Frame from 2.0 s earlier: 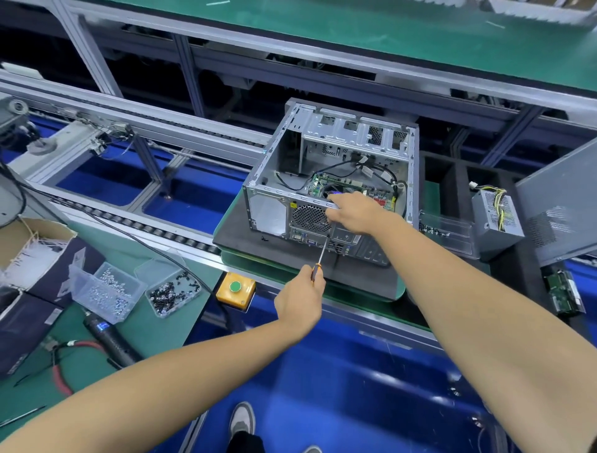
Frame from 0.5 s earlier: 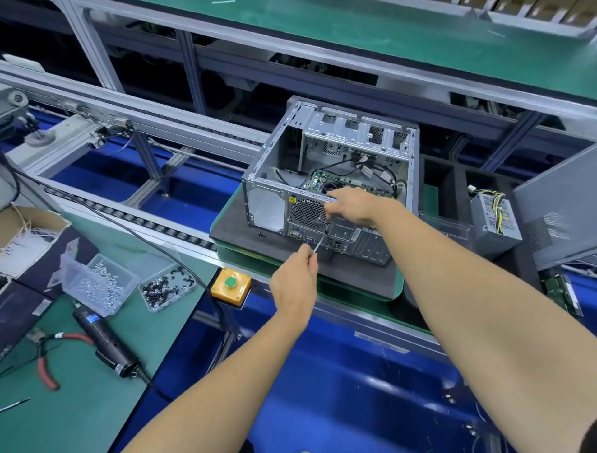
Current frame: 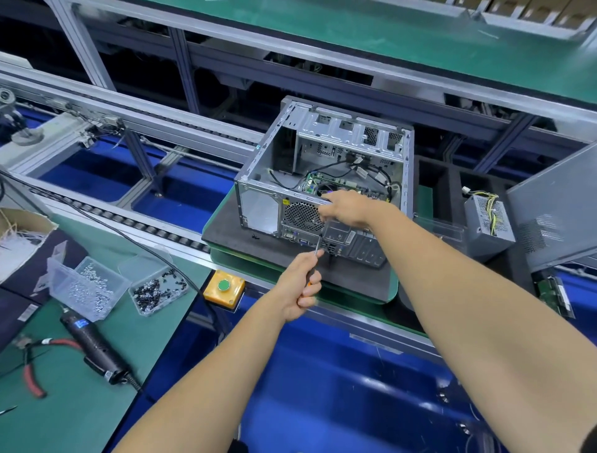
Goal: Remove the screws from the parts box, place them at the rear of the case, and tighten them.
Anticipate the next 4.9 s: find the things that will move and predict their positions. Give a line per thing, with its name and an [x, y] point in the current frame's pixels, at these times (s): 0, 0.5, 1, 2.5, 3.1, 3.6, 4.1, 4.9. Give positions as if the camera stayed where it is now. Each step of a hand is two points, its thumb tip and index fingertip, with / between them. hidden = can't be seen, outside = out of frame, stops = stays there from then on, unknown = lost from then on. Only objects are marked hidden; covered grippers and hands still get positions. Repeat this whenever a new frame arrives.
orange-handled screwdriver: [312, 265] [306, 270] [310, 258] [313, 257] [311, 258] [315, 263] [310, 259] [269, 240]
left hand: [315, 258]/[321, 254] [311, 261]/[317, 258] [308, 260]/[308, 259] [307, 260]/[318, 263] [308, 262]/[309, 254] [316, 261]/[322, 258] [310, 258]/[307, 261] [265, 239]/[268, 235]
right hand: [321, 213]/[327, 220] [319, 214]/[320, 212] [319, 213]/[325, 223] [319, 214]/[327, 224] [319, 215]/[326, 223] [319, 216]/[328, 224] [318, 216]/[330, 223] [274, 255]/[279, 248]

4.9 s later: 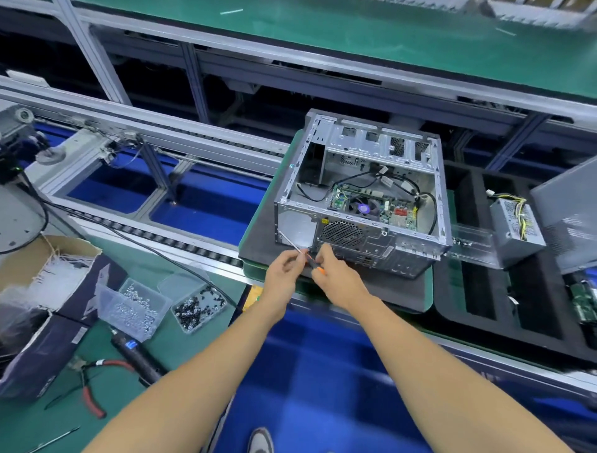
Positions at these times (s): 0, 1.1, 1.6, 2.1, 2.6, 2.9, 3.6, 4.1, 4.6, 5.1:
orange-handled screwdriver: [309, 258] [323, 275] [329, 272] [334, 274] [338, 279] [342, 276] [349, 276] [350, 277] [357, 278] [369, 282]
small black screw: hidden hidden hidden [315, 243] [315, 247] [318, 245] [319, 243] [318, 248] [326, 249] [349, 246]
left hand: [305, 257]/[307, 253] [296, 250]/[291, 244] [311, 253]/[312, 257] [316, 253]/[313, 247] [314, 246]/[312, 241] [315, 246]/[314, 238] [314, 245]/[320, 242] [311, 246]/[318, 246] [325, 247]/[329, 245] [349, 243]/[355, 243]
right hand: [315, 272]/[319, 266] [336, 287]/[339, 288] [339, 284]/[342, 286] [344, 289]/[347, 289] [352, 295]/[354, 295] [356, 293]/[357, 291] [365, 294]/[364, 291] [367, 294]/[367, 290] [374, 293]/[375, 290] [377, 302]/[380, 301]

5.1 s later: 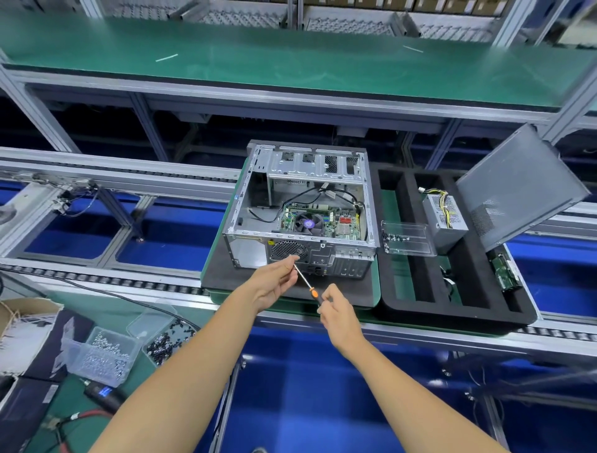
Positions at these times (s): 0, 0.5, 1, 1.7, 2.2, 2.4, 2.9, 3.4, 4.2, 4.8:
left hand: [293, 260]/[299, 259] [313, 252]/[319, 256] [312, 250]/[318, 255] [311, 249]/[316, 253] stops
right hand: [323, 308]/[324, 307] [322, 306]/[322, 307] [315, 304]/[318, 304] [312, 305]/[314, 303] [312, 303]/[313, 303] [314, 303]/[314, 303] [312, 302]/[314, 304] [314, 301]/[318, 304] [313, 299]/[302, 298] [316, 293]/[312, 299]

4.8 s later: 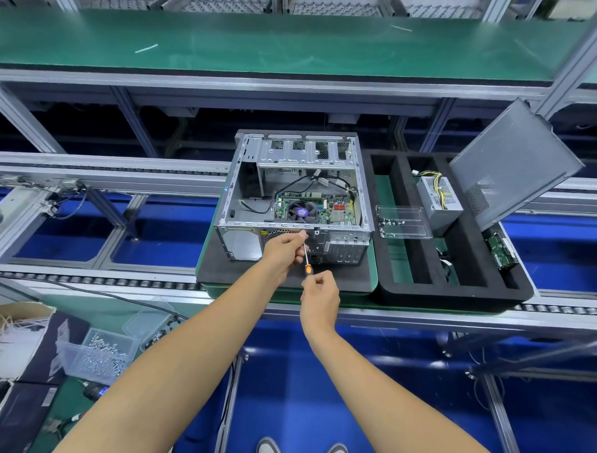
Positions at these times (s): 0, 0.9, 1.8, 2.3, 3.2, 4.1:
left hand: [304, 234]/[307, 238] [302, 235]/[308, 237] [303, 235]/[309, 237] [303, 234]/[304, 237] [277, 196]/[282, 201] [298, 215]/[289, 221]
right hand: [312, 281]/[308, 287] [318, 278]/[314, 285] [315, 284]/[309, 286] [306, 284]/[299, 286] [302, 280]/[293, 281] [302, 276]/[297, 283]

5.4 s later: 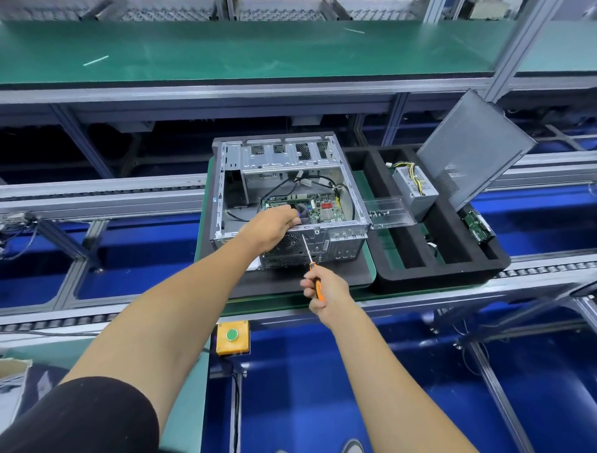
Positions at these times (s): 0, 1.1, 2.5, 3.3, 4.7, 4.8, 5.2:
orange-handled screwdriver: [313, 267] [313, 263] [303, 262] [303, 265] [289, 294] [287, 291] [285, 295]
left hand: [297, 218]/[287, 226] [296, 218]/[287, 226] [296, 217]/[285, 226] [296, 218]/[292, 225] [275, 261]/[281, 271] stops
right hand: [309, 277]/[310, 277] [307, 268]/[316, 271] [298, 266]/[295, 265] [291, 258]/[282, 252] [286, 301]/[274, 307] [287, 297]/[277, 305] [282, 294]/[278, 295]

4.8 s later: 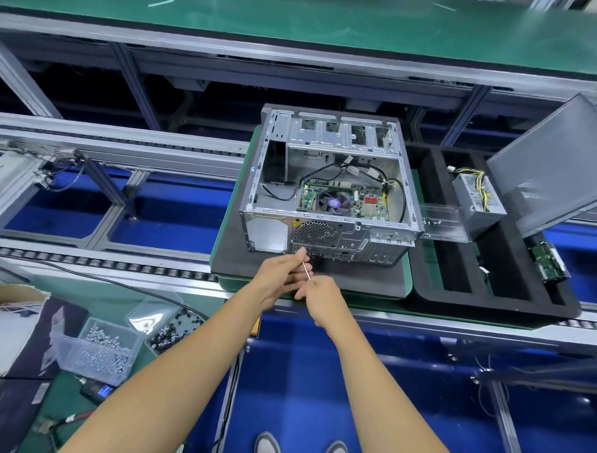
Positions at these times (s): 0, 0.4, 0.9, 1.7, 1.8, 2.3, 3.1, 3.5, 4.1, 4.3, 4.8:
orange-handled screwdriver: [312, 285] [308, 289] [300, 282] [296, 282] [296, 282] [297, 282] [294, 283] stops
left hand: [306, 249]/[309, 261] [303, 247]/[309, 258] [292, 247]/[304, 252] [294, 248]/[308, 252] [294, 249]/[307, 253] [300, 247]/[302, 254] [300, 253]/[302, 254] [300, 255]/[299, 255] [287, 274]/[305, 297] [286, 276]/[297, 297] [295, 277]/[294, 297]
right hand: [309, 292]/[297, 297] [304, 287]/[301, 287] [294, 284]/[293, 280] [288, 274]/[289, 277] [288, 276]/[289, 277] [291, 290]/[291, 297] [294, 287]/[285, 293] [292, 288]/[291, 297] [302, 265]/[314, 263] [301, 220]/[306, 184] [298, 218]/[304, 218]

